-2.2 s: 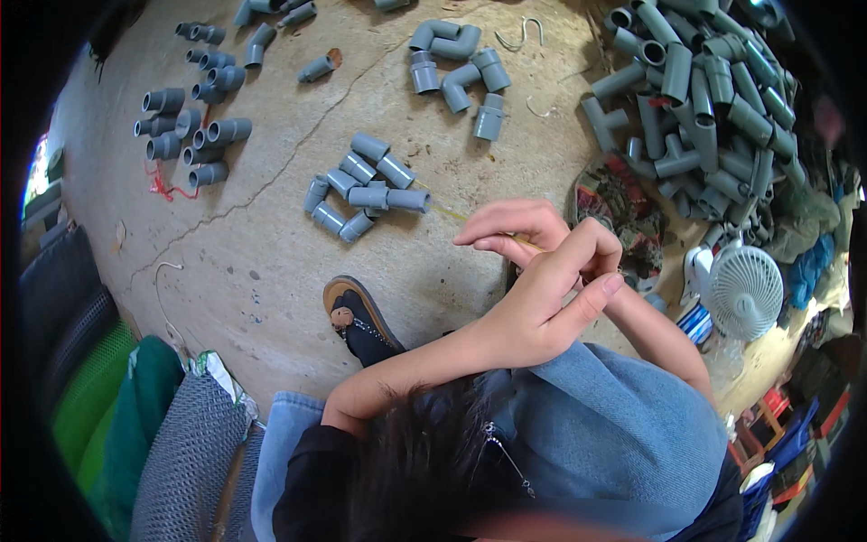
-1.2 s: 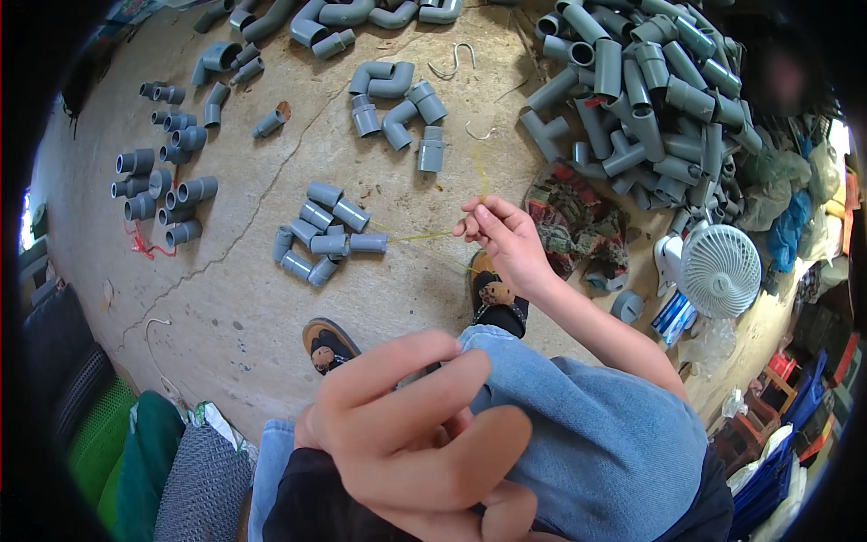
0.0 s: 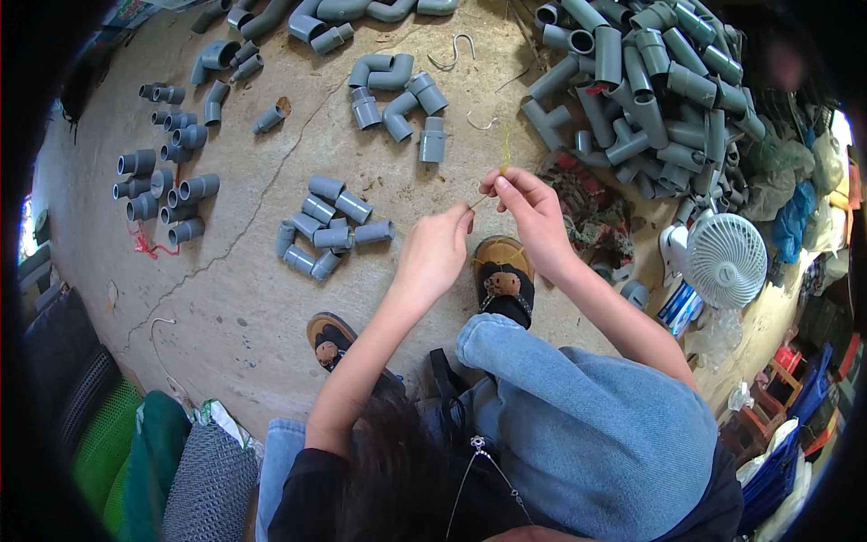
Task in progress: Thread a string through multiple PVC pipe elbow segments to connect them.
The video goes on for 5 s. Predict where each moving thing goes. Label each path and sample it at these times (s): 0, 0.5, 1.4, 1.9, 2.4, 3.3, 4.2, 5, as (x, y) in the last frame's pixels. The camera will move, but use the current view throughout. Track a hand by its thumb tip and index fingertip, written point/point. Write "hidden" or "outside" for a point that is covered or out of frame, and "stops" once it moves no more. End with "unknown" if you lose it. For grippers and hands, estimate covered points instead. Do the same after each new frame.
strung chain of grey PVC fittings: (325, 228) (317, 242) (269, 270) (262, 267) (285, 252) (335, 237) (313, 238) (325, 226)
yellow string: (484, 198) (235, 319) (355, 300) (345, 288) (387, 272) (295, 153) (291, 163) (279, 221)
left hand: (471, 220)/(464, 213) (231, 333)/(228, 358) (136, 277)/(165, 286) (390, 316)/(404, 328) (382, 286)/(382, 291) (293, 170)/(342, 160) (249, 177)/(279, 164) (238, 191)/(249, 146)
right hand: (500, 183)/(483, 186) (462, 274)/(459, 258) (484, 275)/(515, 283) (349, 307)/(372, 308) (363, 304)/(363, 245) (347, 263)/(348, 238) (316, 147)/(304, 165) (313, 234)/(325, 227)

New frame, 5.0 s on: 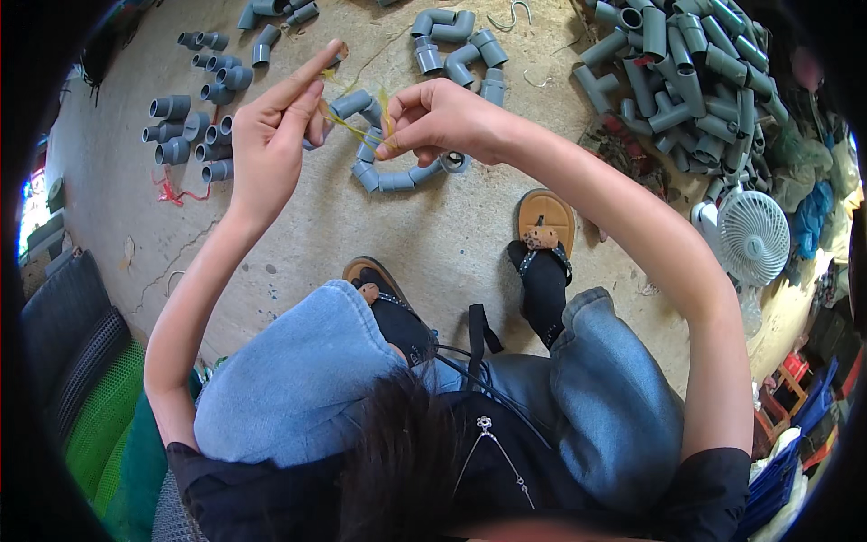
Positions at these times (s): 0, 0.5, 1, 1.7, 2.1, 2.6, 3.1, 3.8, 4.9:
strung chain of grey PVC fittings: (383, 156) (386, 158) (391, 155) (397, 137) (397, 130) (400, 131) (393, 131) (385, 138) (383, 130)
yellow string: (352, 129) (367, 151) (370, 123) (376, 91) (396, 91) (395, 129) (391, 128) (380, 109) (383, 142)
left hand: (316, 89)/(336, 48) (346, 93)/(371, 73) (336, 90)/(363, 75) (297, 89)/(321, 73) (286, 88)/(309, 79) (317, 159)/(315, 147) (362, 144)/(356, 148) (364, 111)/(383, 109) (373, 124)/(375, 127)
right hand: (382, 150)/(395, 145) (388, 172)/(386, 129) (410, 127)/(400, 114) (463, 63)/(466, 87) (521, 54)/(513, 75) (495, 135)/(502, 106) (422, 145)/(429, 134) (406, 111)/(394, 95) (384, 133)/(386, 121)

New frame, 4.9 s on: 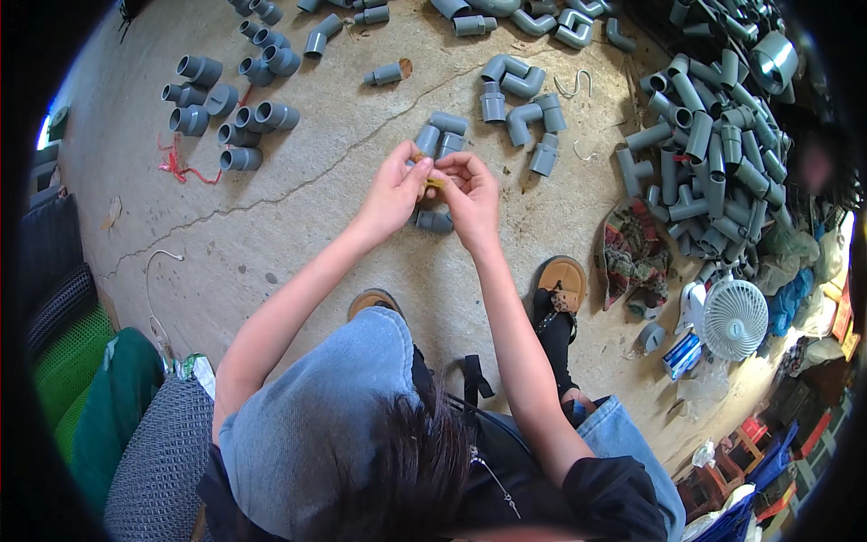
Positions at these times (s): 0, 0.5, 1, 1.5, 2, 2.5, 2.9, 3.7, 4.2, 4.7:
strung chain of grey PVC fittings: (436, 169) (434, 168) (437, 164) (433, 172) (434, 169) (433, 166) (432, 168) (436, 171) (428, 167) (560, 113)
yellow string: (433, 182) (415, 169) (408, 168) (412, 181) (408, 157) (400, 159) (401, 165) (418, 167) (395, 169) (692, 140)
left hand: (430, 161)/(429, 163) (414, 161)/(409, 169) (405, 156)/(403, 165) (397, 187)/(411, 177) (397, 160)/(392, 166) (394, 160)/(392, 160) (388, 165)/(392, 154) (363, 170)/(361, 173) (338, 148)/(340, 141) (339, 119)/(351, 116)
right hand: (436, 173)/(441, 160) (435, 163)/(428, 166) (420, 168)/(419, 165) (420, 167)/(424, 157) (419, 176)/(427, 155) (414, 168)/(410, 156) (419, 169)/(414, 164) (486, 167)/(484, 169) (430, 182)/(428, 149) (745, 91)/(596, 86)

